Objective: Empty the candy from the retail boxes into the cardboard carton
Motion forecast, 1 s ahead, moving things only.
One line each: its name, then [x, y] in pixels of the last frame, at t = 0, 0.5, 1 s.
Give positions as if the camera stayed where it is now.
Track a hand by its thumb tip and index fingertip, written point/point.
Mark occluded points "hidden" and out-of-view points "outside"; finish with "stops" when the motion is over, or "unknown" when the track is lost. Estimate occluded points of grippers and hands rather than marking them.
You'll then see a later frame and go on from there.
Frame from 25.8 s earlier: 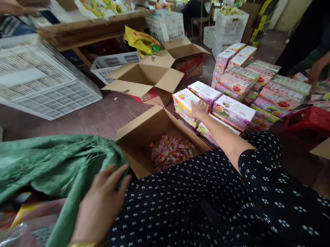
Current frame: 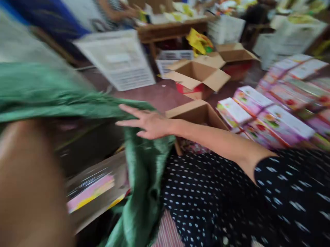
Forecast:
green woven sack: [119, 130] [180, 131] [180, 131]
right hand: [140, 134]/[118, 125] [247, 145]/[250, 142] [241, 154]/[248, 142]

